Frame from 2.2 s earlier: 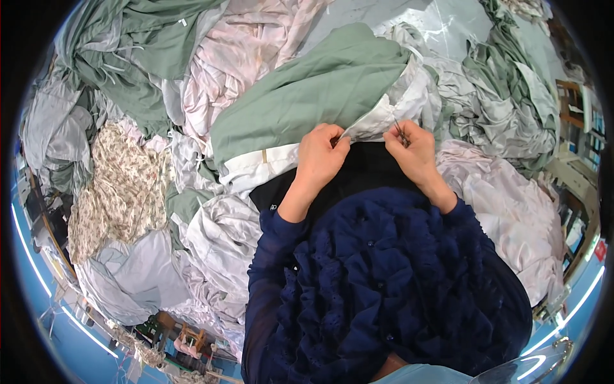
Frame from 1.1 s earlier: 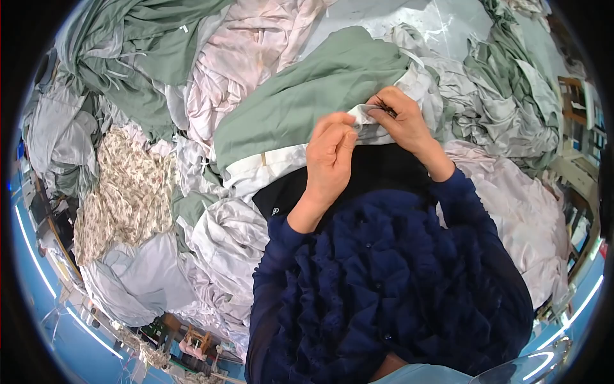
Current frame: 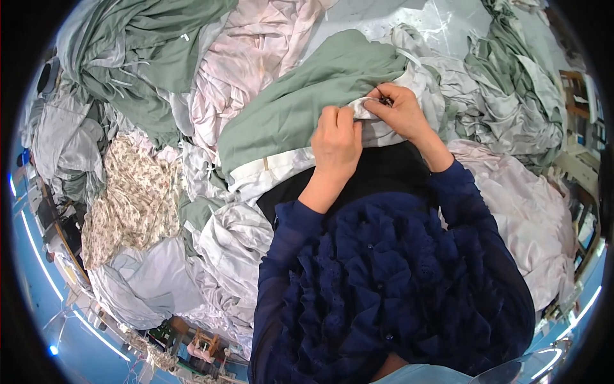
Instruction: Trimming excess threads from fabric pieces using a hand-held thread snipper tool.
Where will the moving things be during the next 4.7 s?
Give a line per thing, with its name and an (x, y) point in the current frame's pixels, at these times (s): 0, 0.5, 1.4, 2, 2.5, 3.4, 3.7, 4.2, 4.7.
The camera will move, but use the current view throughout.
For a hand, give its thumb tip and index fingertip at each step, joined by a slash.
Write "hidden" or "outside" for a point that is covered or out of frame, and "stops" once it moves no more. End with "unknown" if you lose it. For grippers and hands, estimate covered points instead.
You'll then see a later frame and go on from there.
left hand: (358, 124)/(352, 115) (345, 120)/(346, 116) (305, 132)/(305, 133) (349, 125)/(338, 124) (356, 110)/(353, 116) (293, 133)/(289, 134) (341, 115)/(338, 119) (368, 111)/(361, 110) (357, 107)/(358, 111)

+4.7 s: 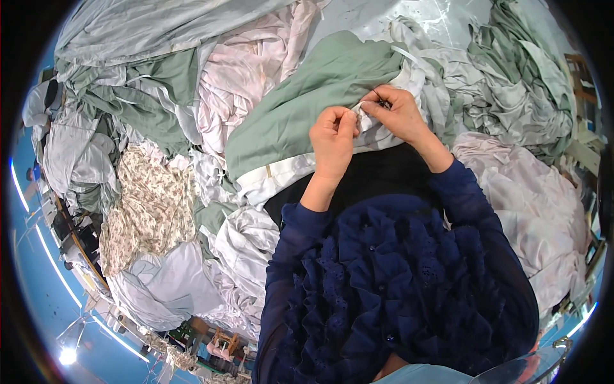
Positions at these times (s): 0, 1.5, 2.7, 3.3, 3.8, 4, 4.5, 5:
green and white fabric piece: (319, 100) (313, 111) stops
black thread snipper: (384, 105) (387, 96) (389, 106) (387, 142) (377, 147) (374, 146) (378, 146) (372, 151)
left hand: (351, 113)/(353, 117) (345, 171)/(343, 168) (359, 141)/(350, 134) (353, 147)/(348, 149) (357, 152)/(352, 153) (358, 158)/(354, 159) (358, 155)/(348, 152) (355, 153)/(350, 154)
right hand: (366, 106)/(366, 105) (369, 104)/(369, 102) (371, 111)/(370, 105) (386, 152)/(379, 127) (383, 154)/(378, 138) (381, 152)/(375, 137) (382, 152)/(378, 135) (380, 156)/(374, 142)

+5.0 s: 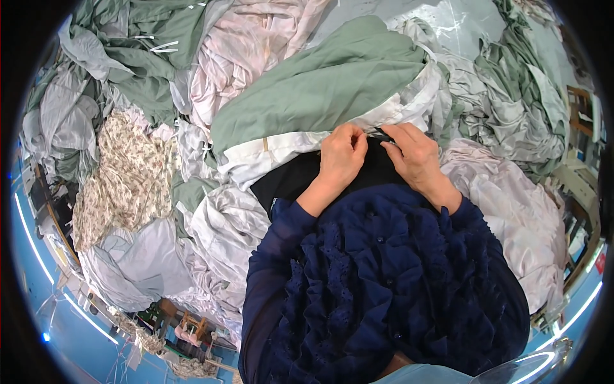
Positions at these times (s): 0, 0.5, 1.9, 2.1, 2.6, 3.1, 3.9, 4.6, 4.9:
black thread snipper: (383, 136) (375, 136) (381, 120) (387, 120) (379, 150) (369, 152) (373, 151) (363, 144) (371, 139)
left hand: (363, 137)/(358, 137) (364, 141)/(357, 142) (338, 155)/(331, 149) (343, 143)/(338, 135) (333, 142)/(333, 145) (335, 144)/(330, 153) (337, 146)/(333, 150) (339, 142)/(332, 142) (341, 141)/(335, 137)
right hand: (389, 143)/(387, 128) (384, 143)/(380, 128) (386, 121)/(372, 104) (392, 123)/(385, 114) (374, 156)/(372, 141) (361, 157)/(361, 140) (359, 152)/(363, 150) (354, 147)/(352, 136) (361, 140)/(365, 136)

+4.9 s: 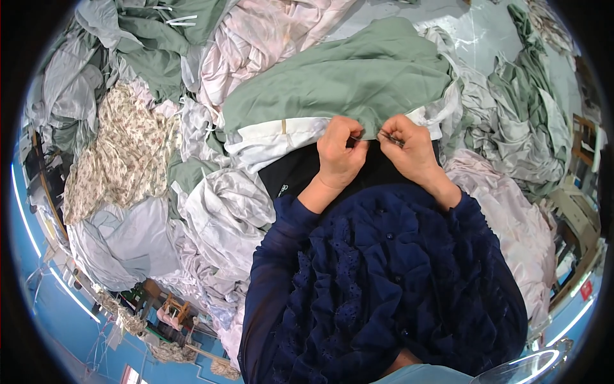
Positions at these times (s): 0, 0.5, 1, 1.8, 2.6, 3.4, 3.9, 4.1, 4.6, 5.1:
green and white fabric piece: (342, 85) (343, 86) (344, 86) (344, 86) (346, 87) (352, 78) (342, 75) (338, 76) (330, 77) (334, 75)
black thread snipper: (391, 138) (405, 130) (399, 148) (402, 149) (415, 140) (456, 77) (466, 55) (470, 52) (460, 58) (460, 63)
left hand: (361, 136)/(357, 131) (364, 135)/(369, 133) (366, 140)/(372, 136) (369, 139)/(373, 139) (370, 138)/(371, 138) (288, 116)/(283, 114) (249, 119)/(245, 124) (238, 124)/(235, 130) (317, 103)/(309, 93) (334, 86)/(332, 87)
right hand: (381, 138)/(386, 135) (396, 125)/(402, 123) (398, 153)/(398, 138) (394, 151)/(394, 139) (404, 142)/(405, 128) (438, 84)/(444, 84) (450, 61)/(452, 61) (454, 58)/(455, 58) (446, 61)/(449, 64) (446, 66)/(447, 68)

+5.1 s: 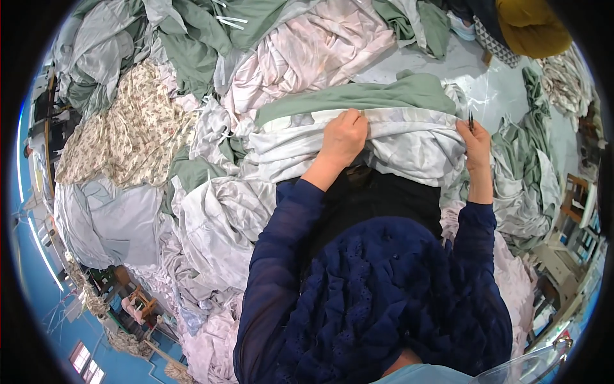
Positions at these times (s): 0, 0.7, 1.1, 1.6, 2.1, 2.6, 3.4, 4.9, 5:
black thread snipper: (471, 123) (469, 126) (465, 124) (468, 126) (468, 128) (436, 121) (367, 112) (371, 106) (369, 105)
left hand: (364, 124)/(362, 125) (348, 117)/(349, 120) (340, 123)/(341, 118) (281, 139)/(279, 137) (364, 169)/(364, 163) (357, 155)/(352, 154) (354, 129)/(354, 132) (328, 151)/(327, 154) (343, 142)/(339, 142)
right hand: (459, 124)/(460, 126) (456, 124)/(456, 126) (452, 124)/(452, 126) (456, 127)/(455, 129) (456, 127)/(455, 129) (449, 112)/(448, 103) (357, 122)/(370, 129) (362, 112)/(371, 122) (360, 112)/(371, 122)

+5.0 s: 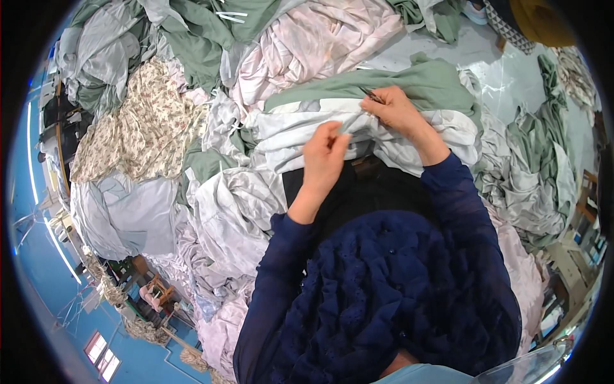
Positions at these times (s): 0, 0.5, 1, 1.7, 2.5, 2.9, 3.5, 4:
green and white fabric piece: (361, 108) (363, 105) (363, 105) (364, 104) (362, 107) (362, 111) (358, 122) (353, 122)
black thread snipper: (372, 95) (373, 97) (374, 98) (373, 96) (371, 95) (372, 100) (377, 154) (370, 153)
left hand: (345, 134)/(341, 135) (366, 123)/(362, 122) (360, 121)/(359, 123) (363, 121)/(363, 122) (366, 115)/(362, 123) (365, 127)/(367, 135) (361, 149)/(364, 157) (362, 151)/(365, 158)
right hand: (363, 102)/(374, 113) (364, 104)/(377, 113) (363, 102)/(374, 113) (363, 102)/(375, 112) (362, 102)/(372, 113) (361, 110)/(365, 115) (384, 154)/(387, 160) (376, 151)/(378, 158)

